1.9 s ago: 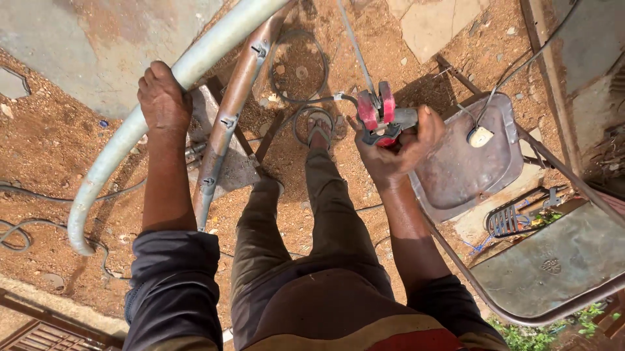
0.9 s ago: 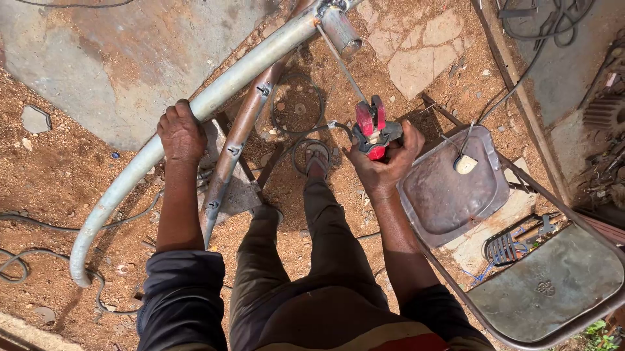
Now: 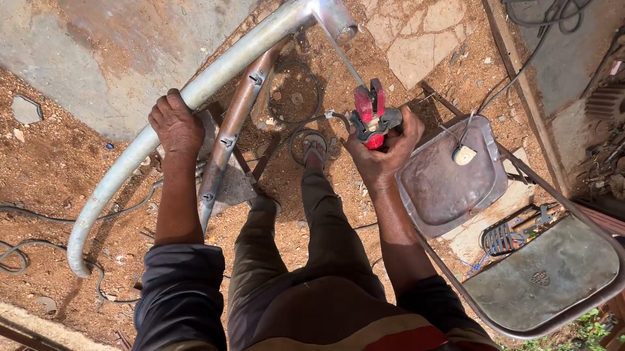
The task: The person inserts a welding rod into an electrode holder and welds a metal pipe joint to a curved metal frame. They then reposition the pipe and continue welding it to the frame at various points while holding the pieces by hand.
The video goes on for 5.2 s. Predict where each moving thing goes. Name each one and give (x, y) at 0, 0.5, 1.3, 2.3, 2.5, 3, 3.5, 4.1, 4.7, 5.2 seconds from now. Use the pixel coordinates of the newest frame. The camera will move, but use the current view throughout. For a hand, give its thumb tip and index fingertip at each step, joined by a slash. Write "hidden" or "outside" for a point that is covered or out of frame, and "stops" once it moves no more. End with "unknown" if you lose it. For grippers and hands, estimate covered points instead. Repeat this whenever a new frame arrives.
red electrode holder with welding rod: (373, 120) (373, 119) (386, 100) (381, 94) (387, 93) (382, 87) (400, 83) (381, 91) (383, 73) (385, 77)
left hand: (191, 113)/(172, 89) (212, 96)/(191, 75) (368, 140)/(347, 104) (378, 139)/(354, 96) (383, 138)/(358, 92) (382, 134)/(356, 90) (392, 137)/(358, 99) (387, 128)/(350, 87) stops
right hand: (352, 129)/(404, 108) (352, 128)/(403, 109) (360, 117)/(414, 95) (359, 109)/(413, 87) (361, 109)/(415, 85) (361, 102)/(412, 80) (380, 93)/(404, 81) (375, 126)/(412, 81) (378, 117)/(412, 68) (380, 117)/(413, 71)

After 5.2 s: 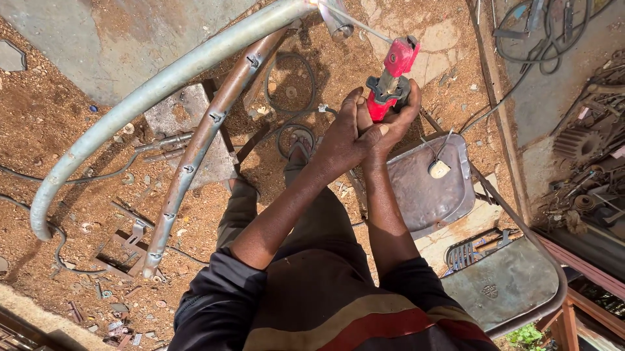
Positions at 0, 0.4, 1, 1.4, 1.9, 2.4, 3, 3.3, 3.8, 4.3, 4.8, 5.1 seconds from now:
red electrode holder with welding rod: (389, 85) (387, 82) (381, 79) (380, 76) (379, 74) (377, 73) (375, 71) stops
left hand: (383, 129)/(357, 86) (382, 127)/(354, 85) (379, 124)/(351, 83) (379, 122)/(351, 82) (379, 120)/(350, 81) stops
right hand: (380, 121)/(415, 84) (379, 123)/(416, 81) (369, 109)/(408, 76) (365, 93)/(409, 72) (358, 92)/(408, 69) (363, 90)/(406, 68) (368, 91)/(407, 65) (368, 91)/(407, 65) (367, 87)/(406, 65) (371, 85)/(408, 63) (369, 89)/(407, 60) (366, 90)/(407, 60)

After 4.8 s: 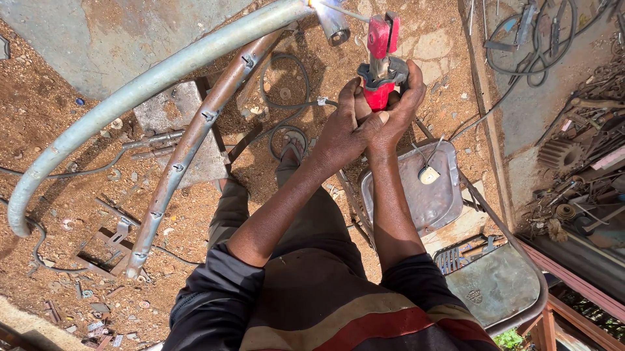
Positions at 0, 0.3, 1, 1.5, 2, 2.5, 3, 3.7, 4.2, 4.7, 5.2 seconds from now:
red electrode holder with welding rod: (379, 67) (380, 68) (379, 66) (376, 62) (378, 65) (377, 64) (375, 65) (402, 77) (385, 75) (385, 54) (385, 55)
right hand: (373, 89)/(414, 62) (371, 90)/(414, 62) (370, 82)/(412, 60) (376, 78)/(410, 57) (367, 81)/(411, 58) (369, 79)/(409, 58) (365, 82)/(407, 57) (378, 78)/(439, 61) (367, 81)/(420, 56) (364, 81)/(414, 45) (365, 82)/(417, 47)

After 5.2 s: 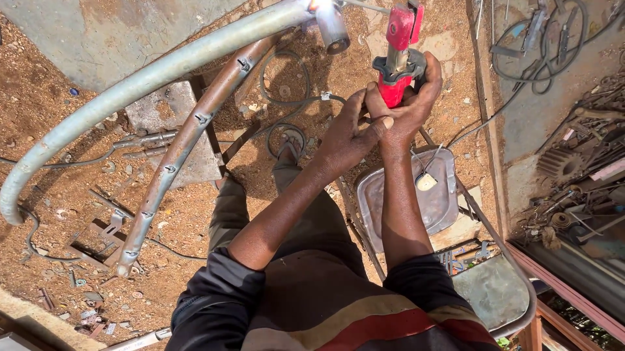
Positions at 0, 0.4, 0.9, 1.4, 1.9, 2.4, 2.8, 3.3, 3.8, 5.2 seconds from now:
red electrode holder with welding rod: (396, 63) (393, 65) (391, 64) (390, 64) (391, 66) (440, 133) (452, 152) (430, 154) (373, 133) (380, 118)
left hand: (389, 123)/(368, 86) (388, 124)/(371, 90) (386, 122)/(369, 89) (385, 121)/(371, 90) (388, 122)/(373, 91) (372, 170)/(358, 134) (274, 201)/(265, 186) (264, 210)/(256, 196) (258, 220)/(252, 207) (345, 162)/(337, 132)
right hand: (375, 89)/(430, 57) (373, 91)/(424, 57) (374, 90)/(423, 55) (371, 89)/(420, 55) (374, 89)/(424, 54) (440, 118)/(483, 119) (428, 152)/(472, 148) (419, 152)/(447, 144) (363, 118)/(402, 119) (347, 133)/(395, 121)

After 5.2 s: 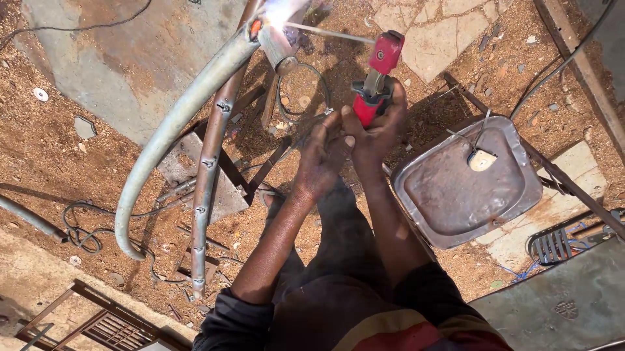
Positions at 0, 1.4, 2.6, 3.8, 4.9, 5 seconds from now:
left hand: (351, 140)/(338, 114) (352, 134)/(341, 108) (354, 133)/(342, 107) (354, 132)/(343, 104) (362, 130)/(348, 104) (361, 131)/(347, 105)
right hand: (346, 111)/(393, 83) (349, 103)/(394, 77) (347, 102)/(393, 73) stops

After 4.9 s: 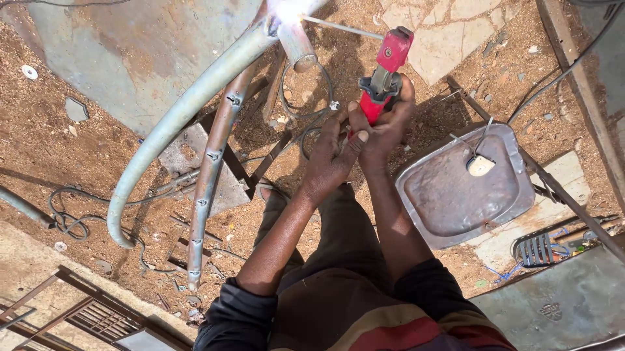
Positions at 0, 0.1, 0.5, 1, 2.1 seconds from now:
red electrode holder with welding rod: (382, 82) (379, 85) (378, 84) (377, 83) (393, 95)
left hand: (364, 136)/(351, 110) (363, 137)/(350, 111) (362, 137)/(349, 112) (361, 137)/(347, 114) (309, 171)/(290, 146)
right hand: (355, 106)/(402, 79) (353, 106)/(397, 80) (353, 107)/(397, 82) (352, 107)/(396, 80) (372, 106)/(406, 85)

